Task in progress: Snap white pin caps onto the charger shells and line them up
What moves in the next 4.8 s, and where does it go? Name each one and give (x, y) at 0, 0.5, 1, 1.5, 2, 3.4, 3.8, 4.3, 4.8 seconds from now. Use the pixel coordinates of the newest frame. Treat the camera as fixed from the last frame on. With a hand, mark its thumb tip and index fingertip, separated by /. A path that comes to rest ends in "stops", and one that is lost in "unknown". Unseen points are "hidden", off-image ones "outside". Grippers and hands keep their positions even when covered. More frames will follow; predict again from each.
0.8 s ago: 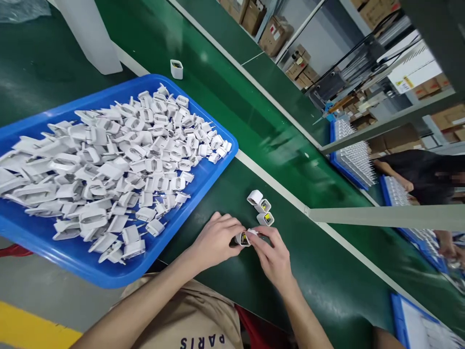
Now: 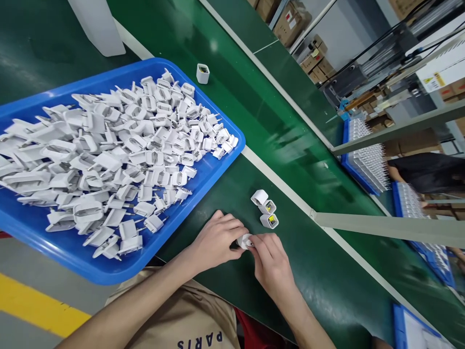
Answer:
white charger shell: (243, 241) (242, 242) (243, 238) (241, 243) (256, 273) (255, 277) (247, 249) (243, 248) (241, 245)
white pin cap: (248, 242) (248, 243) (251, 243) (252, 245) (271, 267) (277, 275) (268, 255) (255, 246) (250, 243)
left hand: (241, 242)/(246, 239) (252, 251)/(250, 239) (249, 246)/(258, 242) (253, 250)/(255, 244) (276, 297)/(264, 251) (268, 304)/(269, 247) (255, 261)/(254, 244) (251, 255)/(250, 238) (246, 245)/(249, 237)
right hand: (254, 245)/(244, 240) (255, 244)/(248, 248) (262, 244)/(255, 253) (255, 247)/(250, 247) (271, 272)/(262, 258) (283, 294)/(272, 268) (268, 256)/(268, 252) (258, 247)/(258, 246) (251, 246)/(249, 243)

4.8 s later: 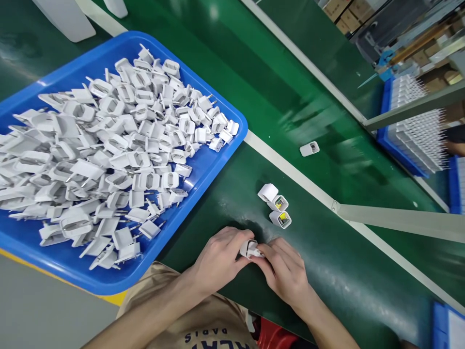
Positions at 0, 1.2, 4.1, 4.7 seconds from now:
white charger shell: (268, 193) (268, 193) (250, 219) (242, 225)
white charger shell: hidden hidden (243, 102) (257, 120)
left hand: (252, 250)/(255, 240) (241, 250)/(250, 240) (252, 226)/(250, 215) (235, 229)/(245, 219)
right hand: (256, 253)/(253, 250) (243, 255)/(243, 256) unknown

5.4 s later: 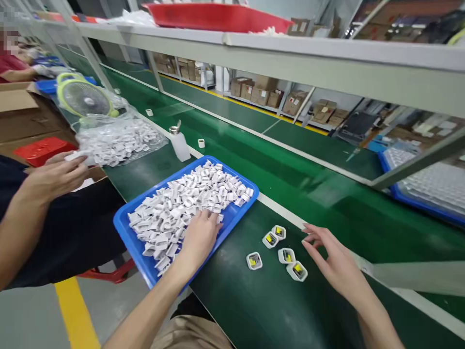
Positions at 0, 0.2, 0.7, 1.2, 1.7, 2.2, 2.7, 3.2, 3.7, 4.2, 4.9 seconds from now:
white charger shell: (254, 261) (256, 262) (260, 266) (271, 290) (277, 301) (276, 292) (409, 326) (409, 326) (409, 326) (409, 326) hidden
white pin cap: hidden (264, 252) (285, 284) (277, 291) (279, 296) (278, 289) (428, 334) (428, 334) (428, 334) (428, 334) hidden
white charger shell: (297, 271) (297, 271) (297, 271) (297, 271) (297, 271) (297, 271) (297, 271) (297, 271) (282, 290) (271, 297) (274, 306)
white pin cap: hidden hidden hidden hidden hidden hidden hidden (305, 294) (310, 321) (277, 312) (281, 316)
left hand: (220, 221)/(219, 220) (267, 252)/(262, 241) (262, 270)/(264, 259) (270, 280)/(262, 277) (269, 280)/(262, 277) (265, 281)/(261, 266) (212, 230)/(215, 232) (298, 270)/(302, 257) (282, 286)/(295, 284) (266, 292)/(277, 285) (270, 293)/(275, 288)
right hand: (310, 239)/(305, 225) (306, 272)/(300, 253) (281, 274)/(283, 274) (269, 272)/(269, 272) (268, 274)/(266, 276) (271, 277)/(274, 285) (400, 317)/(408, 321) (315, 285)/(308, 273) (322, 302)/(314, 293) (305, 305)/(301, 287) (277, 294)/(270, 295)

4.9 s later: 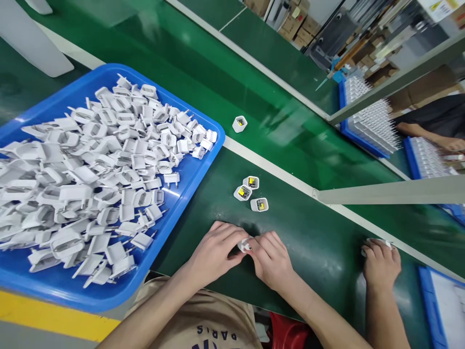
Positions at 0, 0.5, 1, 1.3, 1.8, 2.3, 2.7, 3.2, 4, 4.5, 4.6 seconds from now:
white charger shell: (243, 245) (286, 238) (330, 230) stops
white pin cap: (248, 246) (290, 240) (341, 232) stops
white charger shell: (259, 205) (259, 205) (259, 205) (259, 205) (259, 205) (259, 205) (260, 205) (237, 240) (244, 233) (336, 238) (336, 238)
white pin cap: hidden hidden hidden hidden (202, 226) (261, 238) (278, 222) (241, 242) (249, 234) hidden hidden
white charger shell: (239, 124) (239, 124) (239, 124) (239, 124) (224, 189) stops
left hand: (243, 246)/(248, 243) (125, 220)/(127, 211) (150, 217)/(150, 218) (134, 225)/(140, 235) (159, 246)/(176, 241) (243, 235)/(246, 229) (259, 205)/(268, 192) (235, 243)/(239, 233) (239, 242)/(235, 238) (122, 250)/(129, 231) (120, 243)/(136, 229)

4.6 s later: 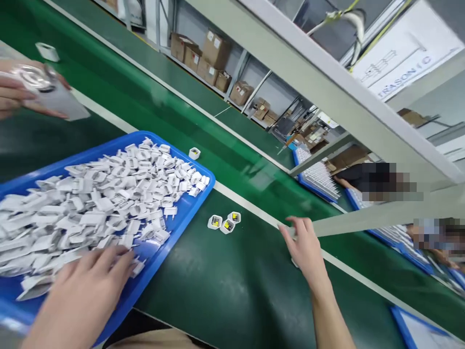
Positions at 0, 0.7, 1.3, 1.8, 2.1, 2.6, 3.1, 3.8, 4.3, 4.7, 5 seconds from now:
white charger shell: (215, 222) (215, 222) (215, 222) (213, 236) (216, 269) (217, 271) (235, 261) (289, 259) stops
white pin cap: hidden (126, 270) (229, 264) (242, 272) (223, 275) (223, 273) (243, 263) (297, 259) stops
white charger shell: (194, 153) (226, 164) (247, 237) (247, 237) (247, 237) (247, 237) (247, 237) (236, 246) (231, 256) (226, 262) (226, 262)
white pin cap: hidden hidden hidden hidden hidden hidden hidden (184, 246) (240, 264) (236, 257) (234, 255)
left hand: (122, 266)/(132, 258) (109, 270)/(127, 270) (228, 274)/(233, 279) (215, 235)/(216, 227) (214, 272)/(215, 261) (219, 270)/(214, 266) (207, 269)/(206, 250) (181, 250)/(178, 250) (236, 267)/(241, 262) (228, 262)/(234, 253) (226, 262)/(232, 253)
right hand: (279, 225)/(283, 220) (222, 171)/(225, 165) (254, 249)/(249, 240) (248, 262)/(246, 265) (227, 269)/(226, 269) (221, 267)/(218, 267) (241, 261)/(240, 263) (241, 245)/(237, 242) (240, 262)/(236, 253) (237, 258)/(233, 254) (238, 256)/(233, 253)

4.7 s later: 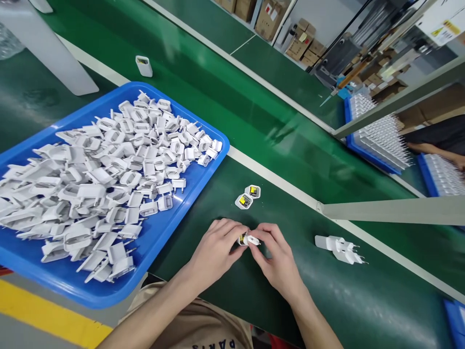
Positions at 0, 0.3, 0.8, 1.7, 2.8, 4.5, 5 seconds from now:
white charger shell: (244, 202) (244, 202) (244, 202) (244, 202) (244, 202) hidden (247, 247)
white charger shell: (243, 238) (243, 238) (245, 243) (245, 245) hidden (315, 234) (315, 234)
white pin cap: (252, 240) (252, 239) (251, 247) (250, 250) hidden (323, 238) (323, 238)
white pin cap: hidden hidden hidden hidden hidden (289, 251) (263, 252)
left hand: (244, 241)/(250, 234) (241, 241)/(248, 233) (240, 243)/(241, 232) (240, 239)/(235, 244) (164, 206)/(163, 202) unknown
right hand: (254, 241)/(249, 236) (256, 240)/(249, 236) (248, 243)/(246, 239) (247, 241)/(244, 241) (302, 227)/(312, 214) (289, 258)/(289, 247) (267, 248)/(263, 242)

